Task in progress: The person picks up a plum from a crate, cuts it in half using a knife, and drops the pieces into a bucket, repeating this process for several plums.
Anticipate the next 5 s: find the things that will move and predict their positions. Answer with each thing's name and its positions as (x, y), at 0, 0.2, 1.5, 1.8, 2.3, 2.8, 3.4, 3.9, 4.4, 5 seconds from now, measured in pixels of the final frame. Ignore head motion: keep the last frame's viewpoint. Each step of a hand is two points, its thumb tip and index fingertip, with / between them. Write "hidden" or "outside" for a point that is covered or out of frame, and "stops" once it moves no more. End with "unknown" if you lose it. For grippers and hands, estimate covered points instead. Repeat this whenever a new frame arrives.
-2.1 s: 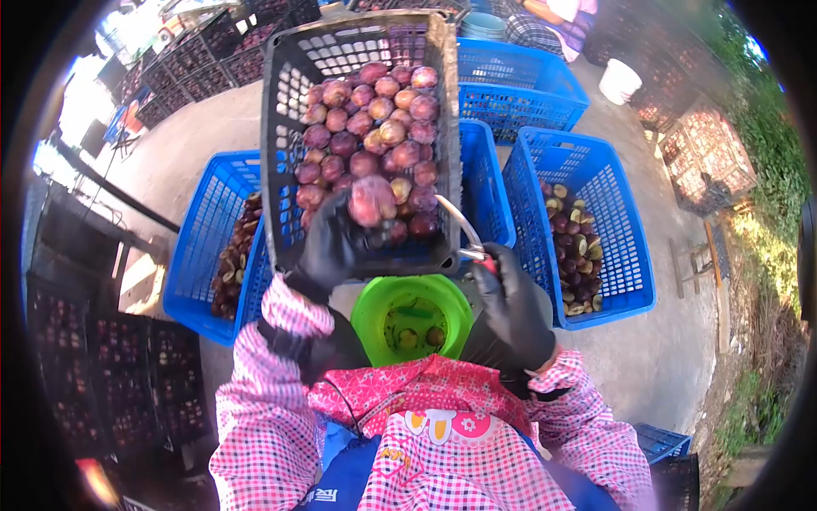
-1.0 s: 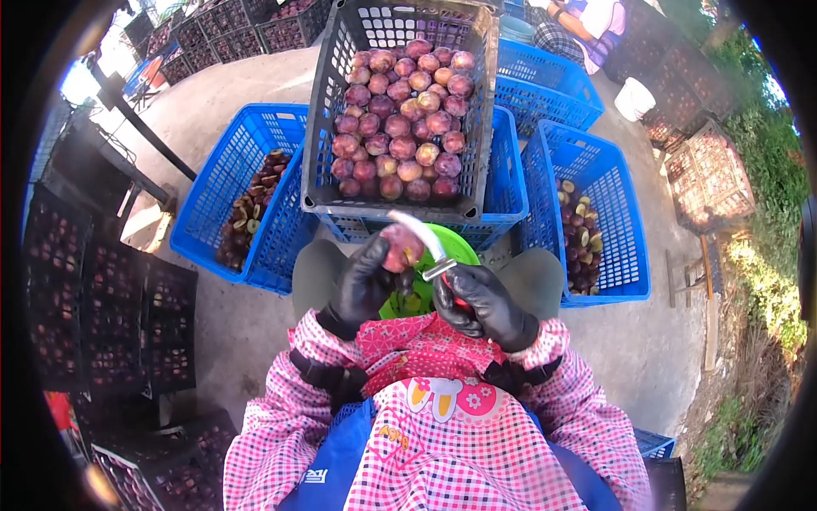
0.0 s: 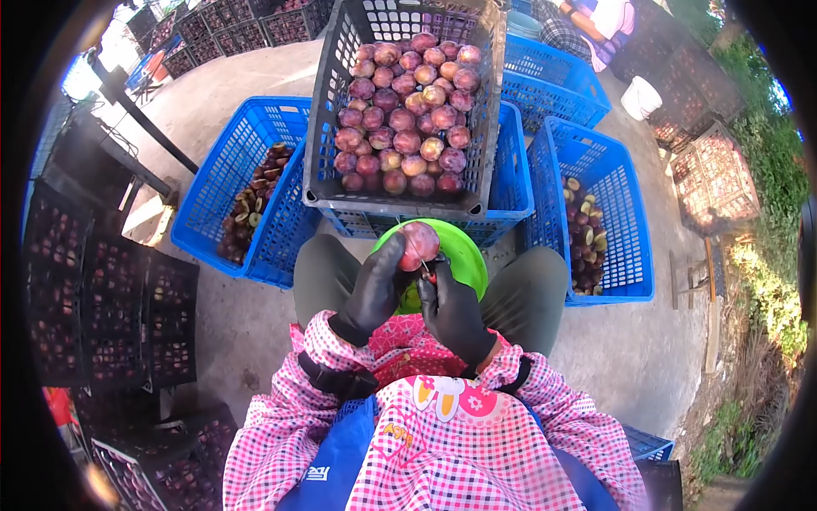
curved knife with red handle: (424, 266) (423, 256) (459, 231) (428, 283) (451, 253) (625, 193) (564, 186) (439, 242) (453, 241) (442, 251)
reddish-purple plum: (416, 245) (419, 243) (439, 267) (437, 301) (428, 285) hidden hidden hidden hidden hidden
large red plum: hidden hidden hidden hidden hidden hidden (425, 141) (409, 260) (424, 279) (410, 265)
left hand: (402, 241)/(422, 224) (416, 247)/(419, 220) (414, 250)/(438, 254) (448, 297)/(463, 294) (409, 264)/(443, 267) (318, 147)/(306, 132) (423, 149)/(423, 134) (372, 239)/(418, 239) (414, 275)/(430, 262) (386, 245)/(420, 253)
right hand: (421, 282)/(430, 273) (423, 284)/(431, 273) (419, 276)/(441, 246) (431, 299)/(443, 264) (432, 285)/(441, 244) (599, 201)/(612, 195) (549, 209)/(545, 202) (441, 275)/(439, 272) (444, 276)/(447, 262) (451, 277)/(450, 271)

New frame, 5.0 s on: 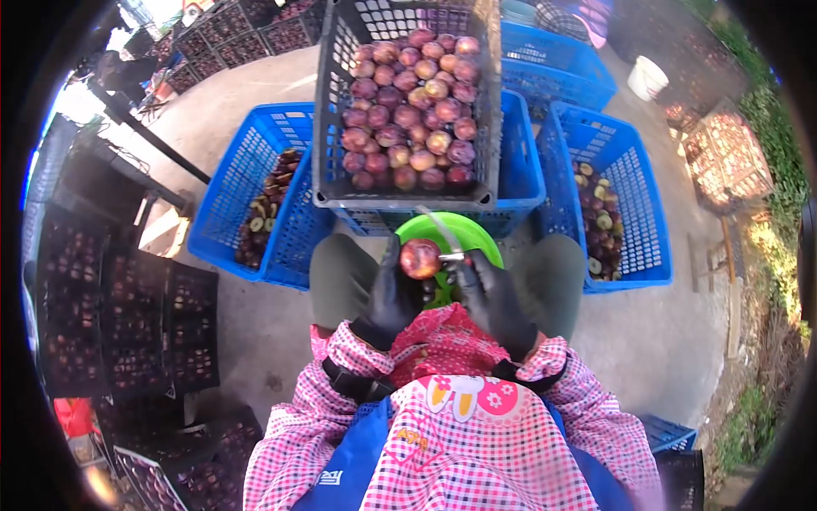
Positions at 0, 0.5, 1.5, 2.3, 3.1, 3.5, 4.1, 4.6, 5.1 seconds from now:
curved knife with red handle: (451, 243) (432, 250) (442, 264) (454, 267) (455, 259) (471, 230) (448, 270) (494, 198) (628, 187)
large red plum: (420, 258) (428, 262) (435, 254) (440, 245) (444, 249) (456, 259) (460, 280) (457, 256) (301, 214)
left hand: (395, 239)/(429, 246) (403, 245)/(440, 250) (419, 256)/(433, 237) (438, 252)/(441, 232) (451, 268)/(438, 228) (430, 252)/(457, 249) (441, 259)/(467, 275) (437, 242)/(464, 271) (295, 209)/(299, 199)
right hand: (461, 268)/(461, 262) (441, 277)/(452, 268) (447, 289)/(459, 285) (446, 284)/(458, 275) (466, 279)/(460, 286) (440, 283)/(460, 243) (441, 301)/(463, 260) (494, 228)/(468, 230) (603, 210)/(599, 203)

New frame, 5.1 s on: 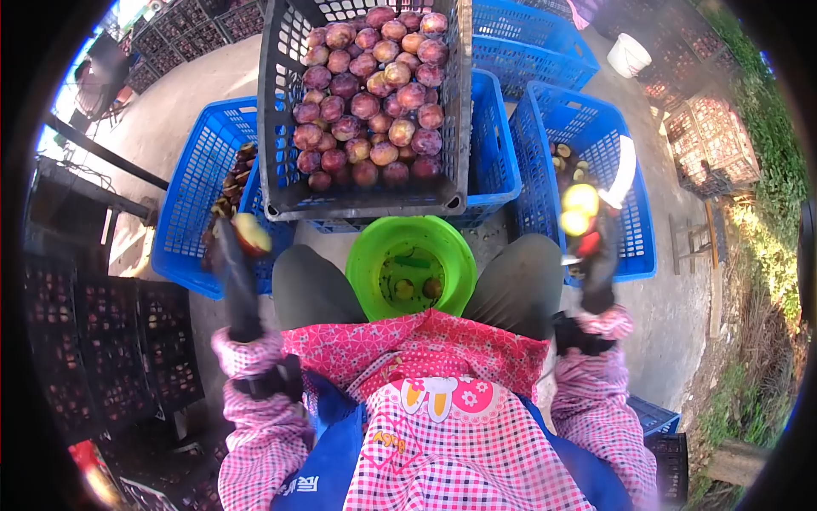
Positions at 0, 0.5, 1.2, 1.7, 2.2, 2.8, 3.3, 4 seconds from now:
curved knife with red handle: (618, 189) (558, 164) (429, 192) (400, 242) (422, 260) (403, 270) stops
yellow-pink plum: hidden (386, 150) (395, 202) (384, 260) (378, 241) (392, 258) stops
left hand: (244, 231)/(249, 216) (400, 145)/(389, 127) (367, 186)/(402, 184) (376, 267)/(394, 244) (376, 256)/(382, 219) (384, 267)/(391, 236) (400, 275)/(394, 232) (402, 277)/(392, 235)
right hand: (588, 214)/(583, 204) (549, 184)/(555, 178) (442, 233)/(441, 222) (407, 281)/(422, 272) (431, 296)/(422, 301) (408, 297)/(415, 283) (410, 302)/(415, 285) (409, 302)/(413, 290)

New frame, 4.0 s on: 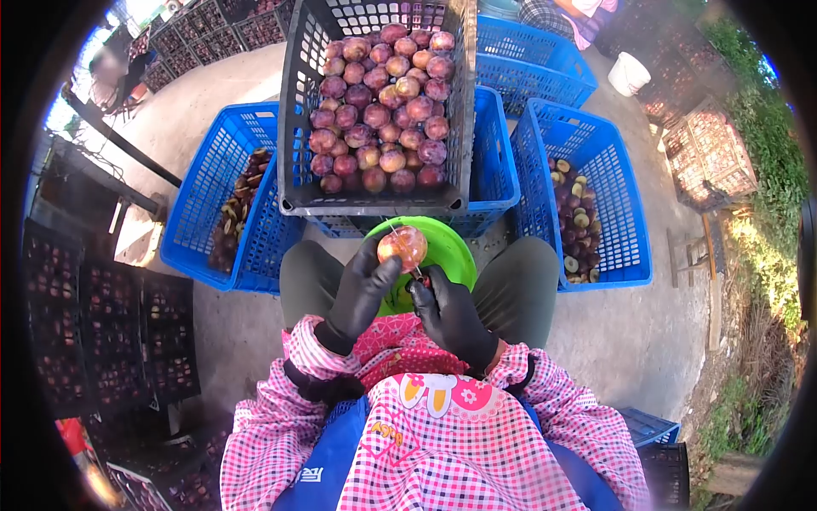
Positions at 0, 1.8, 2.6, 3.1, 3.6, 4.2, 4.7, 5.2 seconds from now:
curved knife with red handle: (412, 261) (437, 244) (570, 181) (484, 172) (402, 246) (400, 264) (420, 257) (404, 274)
yellow-pink plum: (402, 249) (418, 259) hidden hidden hidden hidden hidden hidden
small purple-red plum: hidden hidden hidden (371, 156) (386, 265) (396, 276) (383, 252) (388, 258)
left hand: (407, 262)/(399, 226) (426, 277)/(435, 254) (323, 125)/(322, 111) (342, 152)/(371, 150) (358, 250)/(395, 253) (372, 256)/(415, 267) (363, 239)/(393, 238) (384, 266)/(392, 250)
right hand: (412, 289)/(417, 279) (431, 270)/(428, 239) (562, 195)/(572, 187) (483, 197)/(472, 188) (414, 275)/(420, 272) (409, 293)/(424, 286) (433, 285)/(419, 293) (411, 300)/(420, 292)

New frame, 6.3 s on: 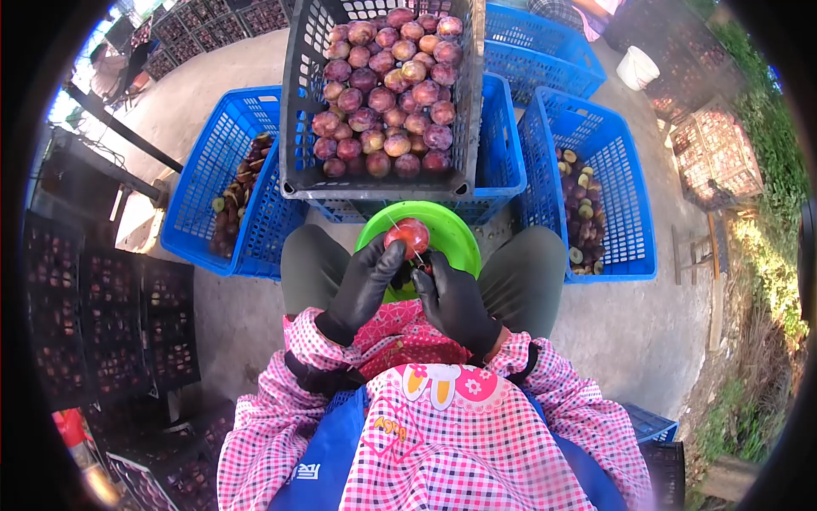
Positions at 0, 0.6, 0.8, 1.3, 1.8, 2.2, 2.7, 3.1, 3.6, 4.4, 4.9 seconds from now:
curved knife with red handle: (412, 250) (426, 226) (427, 220) (442, 230) (585, 165) (607, 167) (495, 168) (411, 236) (429, 265) (410, 248) (409, 253)
small purple-red plum: (407, 239) (419, 253) (420, 253) (436, 267) (298, 216) hidden hidden hidden hidden hidden hidden
red-orange plum: (325, 124) (325, 124) (325, 124) (325, 124) (325, 124) (343, 137) (379, 166) (397, 255) (395, 259) (389, 241) (398, 242)
left hand: (410, 256)/(408, 229) (402, 250)/(426, 252) (410, 250)/(417, 242) (428, 253)/(444, 277) (301, 218)/(303, 204) (340, 133)/(334, 109) (384, 158)/(387, 149) (373, 245)/(401, 235) (399, 256)/(414, 254) (373, 244)/(389, 222) (387, 250)/(391, 219)
right hand: (414, 278)/(421, 263) (408, 272)/(430, 234) (404, 272)/(430, 237) (433, 267)/(438, 246) (567, 204)/(556, 189) (593, 181)/(602, 185) (499, 189)/(475, 191) (422, 263)/(429, 261) (426, 274)/(431, 268) (418, 278)/(424, 269) (410, 279)/(423, 278)

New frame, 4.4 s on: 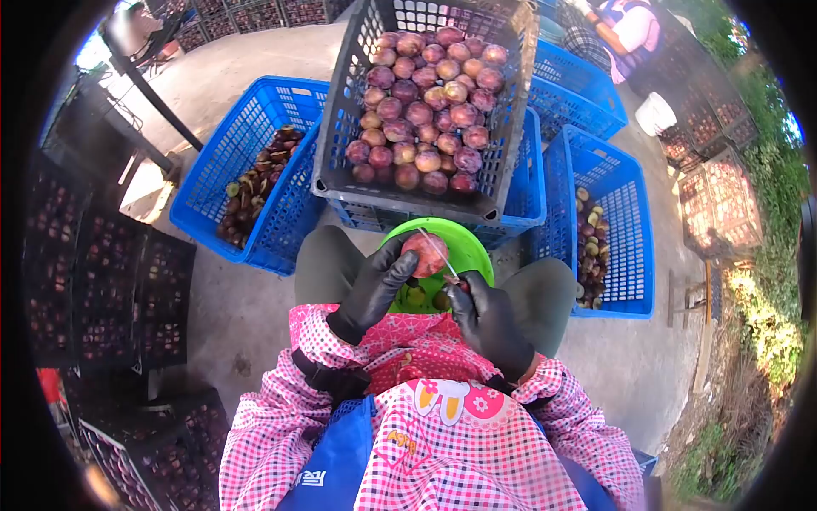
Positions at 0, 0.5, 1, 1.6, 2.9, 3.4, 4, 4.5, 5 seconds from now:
curved knife with red handle: (446, 263) (441, 268) (447, 272) (449, 270) (468, 260) (500, 208) (655, 227) (604, 205) (481, 219)
red-orange plum: (424, 254) (438, 256) (447, 257) (447, 256) (461, 280) (464, 278) hidden hidden hidden
left hand: (411, 254)/(425, 235) (427, 262)/(428, 233) (440, 266)/(436, 232) (447, 272)/(436, 241) (435, 257)/(455, 266) (447, 271)/(468, 295) (349, 150)/(340, 137) (392, 161)/(393, 148) (399, 227)/(439, 239)
right hand: (450, 293)/(455, 285) (439, 294)/(450, 293) (439, 295)/(450, 282) (439, 298)/(446, 295) (437, 291)/(462, 260) (496, 239)/(471, 237) (638, 225)/(636, 229) (588, 221)/(584, 215) (478, 249)/(464, 245)

